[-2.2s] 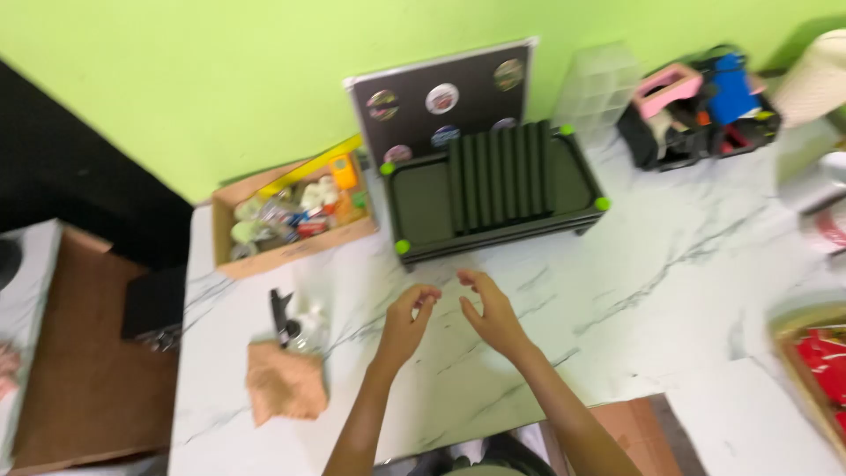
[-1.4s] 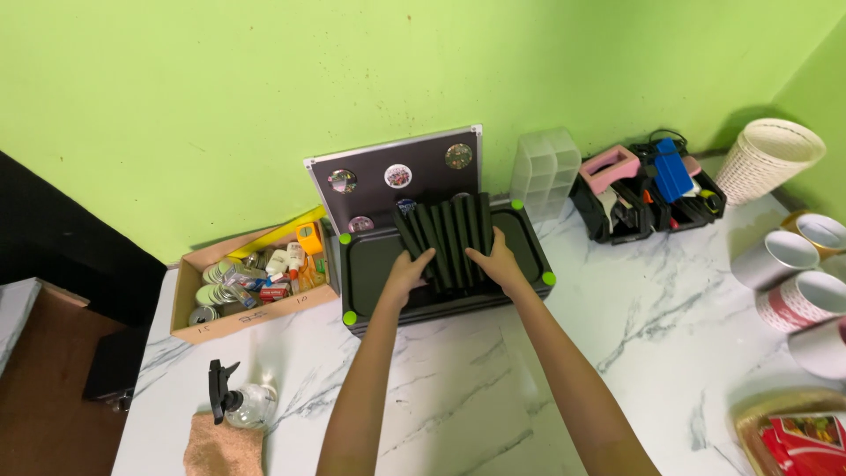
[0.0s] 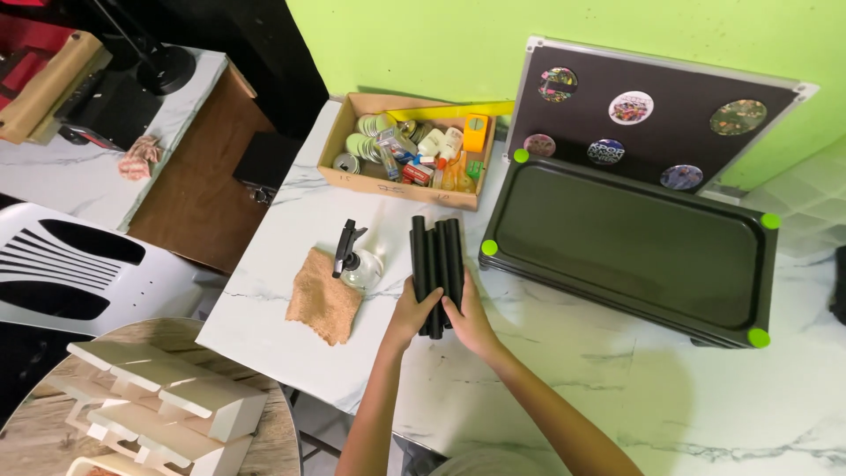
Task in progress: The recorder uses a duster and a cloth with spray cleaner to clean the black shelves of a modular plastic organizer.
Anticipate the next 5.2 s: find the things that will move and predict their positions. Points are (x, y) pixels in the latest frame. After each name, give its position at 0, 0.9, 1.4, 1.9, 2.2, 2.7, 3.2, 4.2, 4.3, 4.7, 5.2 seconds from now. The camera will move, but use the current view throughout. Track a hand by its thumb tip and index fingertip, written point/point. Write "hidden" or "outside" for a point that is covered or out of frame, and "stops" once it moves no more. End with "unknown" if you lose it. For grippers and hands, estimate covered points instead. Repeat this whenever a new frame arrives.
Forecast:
bundle of black plastic tubes: (436, 271) (423, 249) stops
black shelf with green corner caps: (631, 249) (631, 249) (631, 249) (631, 249) (631, 249) (617, 225) (608, 218) (613, 225) (615, 236) (629, 320) (602, 378)
left hand: (439, 289)/(423, 277) (429, 264)/(413, 234) (425, 272)/(414, 244) (435, 265)/(430, 243) (485, 259)/(480, 230) (490, 239)/(479, 218) (489, 216)/(478, 202) (479, 229)/(476, 204) (478, 243)/(480, 217) (482, 276)/(474, 258) (483, 310)/(480, 300)
right hand: (443, 299)/(462, 264) (425, 291)/(441, 251) (425, 291)/(451, 252) (438, 304)/(453, 260) (566, 283)/(568, 262) (727, 305)/(755, 303) (730, 286)/(744, 299) (741, 314)/(760, 294) (740, 331)/(764, 307) (756, 376)/(778, 370) (765, 422)/(767, 407)

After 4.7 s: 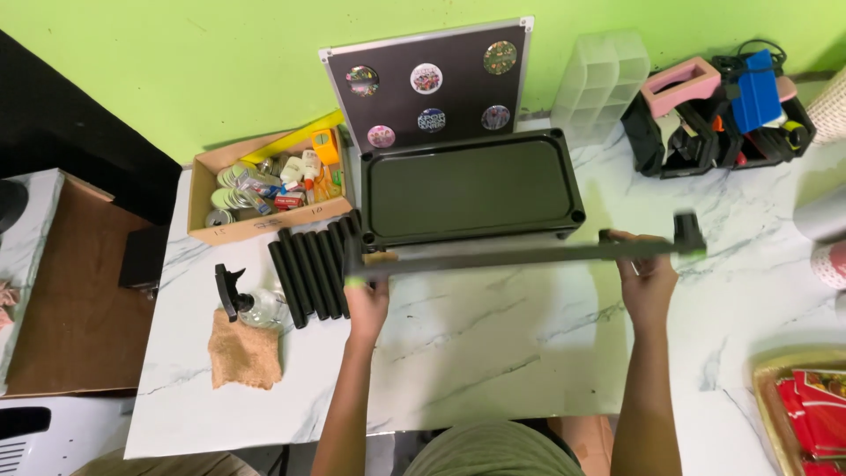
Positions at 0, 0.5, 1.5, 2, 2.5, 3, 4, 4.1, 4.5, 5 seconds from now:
black shelf with green corner caps: (522, 254) (521, 312) (509, 315) (515, 291) (515, 291) (515, 291) (515, 291) (515, 291) (510, 308) (411, 432)
orange and white fluffy duster: hidden hidden hidden outside outside outside (445, 401) (488, 402) (504, 395) outside
left hand: (386, 271)/(372, 258) (395, 299)/(387, 292) (405, 333)/(391, 312) (353, 401)/(347, 383) outside outside (416, 393)/(406, 365) (426, 347)/(408, 330) (422, 343)/(423, 329) outside
right hand: (619, 252)/(629, 240) (634, 284)/(631, 272) (614, 317)/(623, 298) (398, 395)/(386, 368) outside outside (466, 469)/(475, 441) (504, 456)/(514, 426) (524, 458)/(529, 427) outside

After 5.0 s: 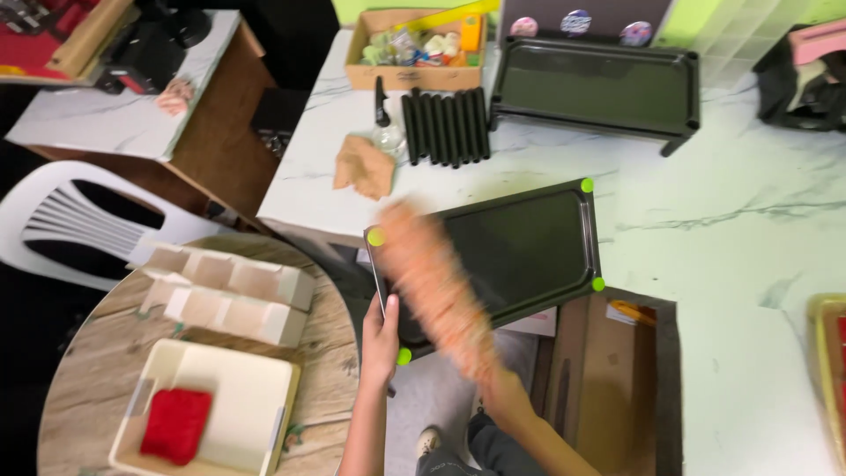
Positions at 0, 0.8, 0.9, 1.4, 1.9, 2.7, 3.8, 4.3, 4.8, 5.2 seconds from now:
black shelf with green corner caps: (489, 264) (372, 346) (376, 344) (382, 354) (335, 323) (376, 347) (433, 386) (431, 346) (389, 347) (387, 353)
orange and white fluffy duster: (446, 301) (392, 342) (384, 369) (416, 324) (472, 350) (364, 391) (397, 318) (356, 405) (425, 359) (449, 372)
left hand: (394, 298)/(398, 282) (281, 361)/(284, 350) (290, 353)/(297, 347) (299, 336)/(303, 324) (261, 350)/(264, 343) (307, 382)/(305, 372) (367, 338)/(356, 336) (373, 357)/(377, 344) (325, 361)/(334, 351) (327, 362)/(332, 355)
right hand: (490, 363)/(494, 351) (437, 406)/(444, 400) (444, 406)/(444, 388) (464, 373)/(463, 356) (502, 414)/(507, 386) (424, 439)/(430, 414) (429, 388)/(434, 366) (423, 435)/(425, 400) (461, 412)/(462, 392) (480, 412)/(478, 383)

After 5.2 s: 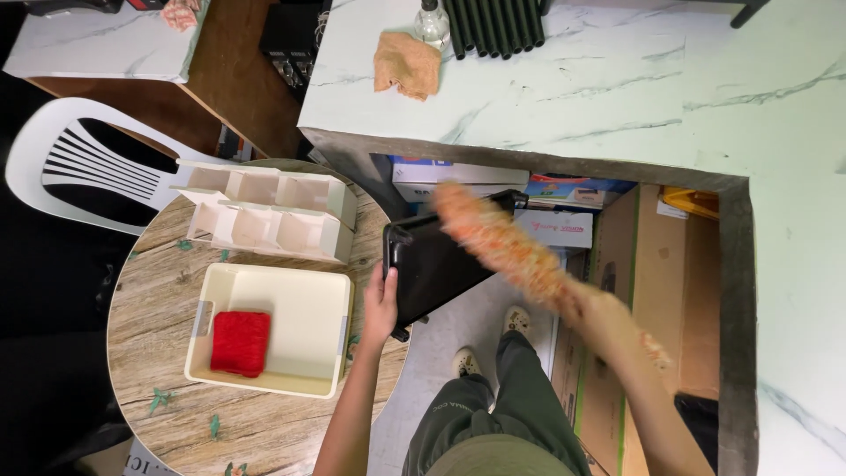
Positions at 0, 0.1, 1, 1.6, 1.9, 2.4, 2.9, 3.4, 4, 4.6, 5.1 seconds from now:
black shelf with green corner caps: (449, 262) (447, 267) (443, 273) (448, 248) (451, 243) (441, 239) (432, 237) (440, 241) (431, 257) (413, 256) (418, 275)
orange and white fluffy duster: (529, 264) (555, 269) (536, 264) (526, 275) (530, 299) (545, 308) (593, 297) (536, 323) (510, 292) (486, 275) (529, 241)
left hand: (393, 269)/(395, 265) (390, 267)/(393, 259) (400, 251)/(401, 241) (394, 229)/(390, 220) (396, 223)/(392, 217) (376, 221)/(380, 213) (353, 232)/(361, 226) (353, 241)/(359, 239) (335, 268)/(352, 259) (316, 297)/(333, 283) (339, 300)/(347, 282)
right hand: (558, 305)/(554, 278) (585, 296)/(583, 272) (581, 295)/(569, 270) (572, 300)/(549, 275) (571, 301)/(552, 285) (568, 322)/(540, 302) (601, 301)/(574, 284) (564, 339)/(530, 312) (548, 344)/(533, 303) (529, 320)/(519, 294) (551, 284)/(553, 260)

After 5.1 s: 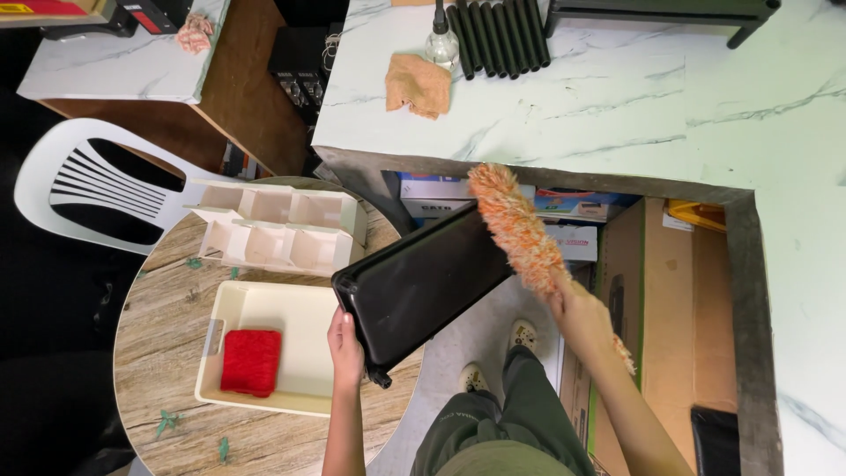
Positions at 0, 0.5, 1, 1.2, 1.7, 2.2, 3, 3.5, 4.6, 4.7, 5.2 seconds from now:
black shelf with green corner caps: (426, 287) (419, 275) (409, 255) (403, 242) (525, 164) (807, 83) (733, 82) (746, 74) stops
orange and white fluffy duster: (535, 251) (555, 260) (603, 280) (587, 293) (799, 186) outside outside outside outside stops
left hand: (347, 313)/(355, 295) (331, 308)/(347, 295) (314, 301)/(328, 284) (311, 296)/(324, 277) (451, 223)/(434, 203) (660, 129)/(667, 113) (606, 86)/(612, 71) (614, 44)/(627, 38) outside outside (635, 7)/outside
right hand: (558, 293)/(559, 270) (581, 293)/(581, 265) (615, 297)/(606, 272) (619, 317)/(608, 288) (700, 262)/(701, 264) outside outside outside outside outside outside

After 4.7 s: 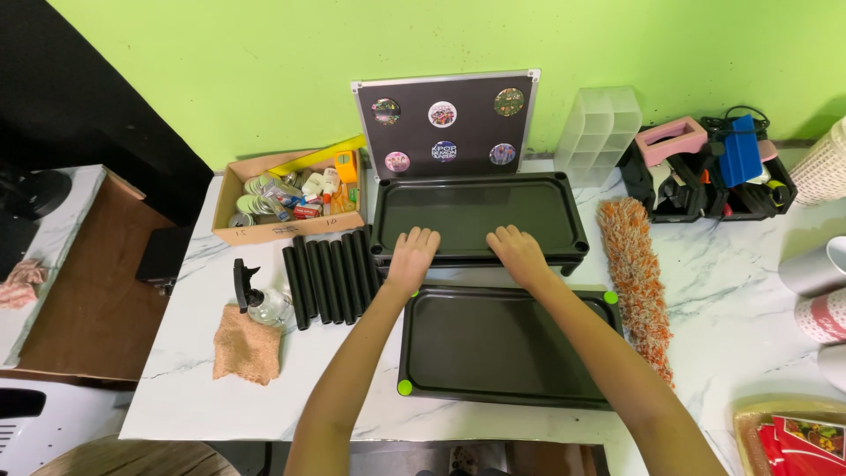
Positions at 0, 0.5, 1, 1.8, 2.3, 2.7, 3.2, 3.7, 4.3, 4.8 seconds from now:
black shelf with open corner holes: (478, 218) (483, 221) (479, 223) (471, 224) (474, 216) (480, 224) (476, 305) (448, 314) (332, 436) outside
orange and white fluffy duster: (636, 287) (636, 287) (636, 287) (636, 287) (636, 287) (636, 287) (639, 274) (678, 341) outside outside
left hand: (428, 249)/(432, 243) (424, 264)/(436, 224) (414, 274)/(419, 232) (385, 229)/(372, 223) (385, 221)/(379, 208) (379, 229)/(381, 217) (378, 303)/(385, 299) (358, 348)/(373, 338) outside outside
right hand: (503, 248)/(498, 245) (505, 250)/(499, 246) (539, 263)/(521, 239) (559, 212)/(572, 215) (565, 200)/(572, 194) (591, 204)/(583, 202) (634, 342)/(640, 311) (636, 380)/(656, 355) outside outside

